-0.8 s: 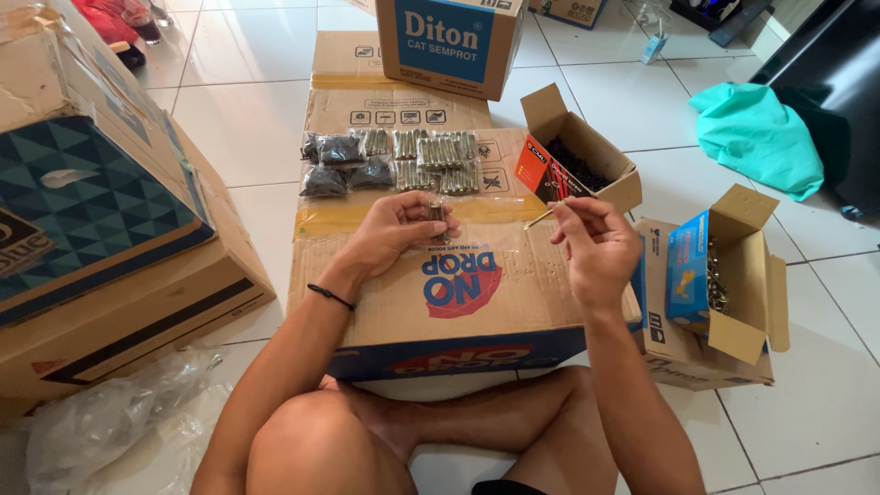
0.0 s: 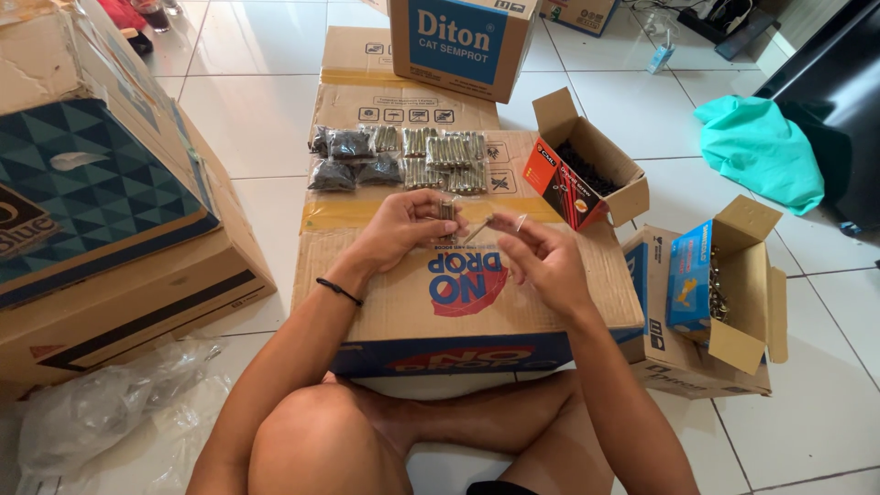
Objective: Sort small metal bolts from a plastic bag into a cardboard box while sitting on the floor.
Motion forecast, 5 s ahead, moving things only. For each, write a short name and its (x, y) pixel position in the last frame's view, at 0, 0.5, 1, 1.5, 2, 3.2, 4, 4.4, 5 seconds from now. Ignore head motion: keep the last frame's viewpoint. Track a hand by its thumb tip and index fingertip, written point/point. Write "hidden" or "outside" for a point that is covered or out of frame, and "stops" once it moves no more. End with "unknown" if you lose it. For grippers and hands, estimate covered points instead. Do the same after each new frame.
brass-colored metal bolt: (476, 231) (459, 218) hidden hidden hidden hidden hidden hidden hidden
right hand: (504, 237)/(500, 213) (456, 271)/(462, 209) (480, 249)/(463, 226) (492, 252)/(481, 253) (503, 246)/(474, 219) (701, 307)/(694, 289) (708, 296)/(712, 294) (728, 288)/(725, 276) (575, 267)/(578, 254)

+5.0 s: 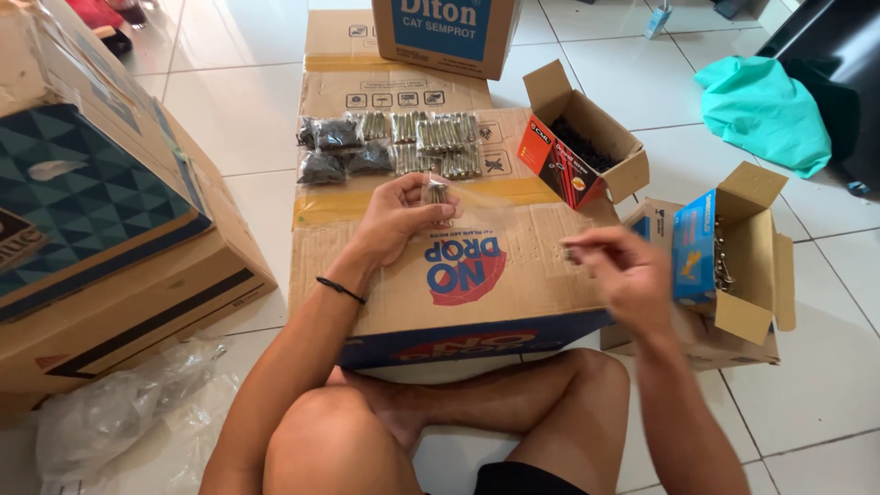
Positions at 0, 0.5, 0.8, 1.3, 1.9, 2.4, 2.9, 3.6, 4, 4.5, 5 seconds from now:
small clear plastic bag of bolts: (444, 201) (442, 198) (450, 206) (443, 206) (448, 202) (449, 201) (451, 203) (459, 217) stops
brass-colored metal bolt: (571, 254) (489, 220) (497, 206) (498, 208) (560, 204) (549, 197) (504, 214) (485, 221) (484, 221) (493, 236) (507, 239)
left hand: (453, 216)/(447, 183) (451, 212)/(445, 176) (453, 215)/(454, 188) (446, 220)/(448, 195) (456, 213)/(454, 197) (458, 214)/(454, 194) (460, 213)/(457, 196) (459, 218)/(456, 209) stops
right hand: (576, 244)/(578, 230) (469, 237)/(481, 214) (488, 212)/(493, 210) (490, 213)/(495, 208) (555, 208)/(566, 197) (544, 214)/(544, 196) (503, 232)/(503, 208) (477, 224)/(480, 216) (511, 238)/(484, 216) (496, 235)/(506, 233) (510, 241)/(507, 225)

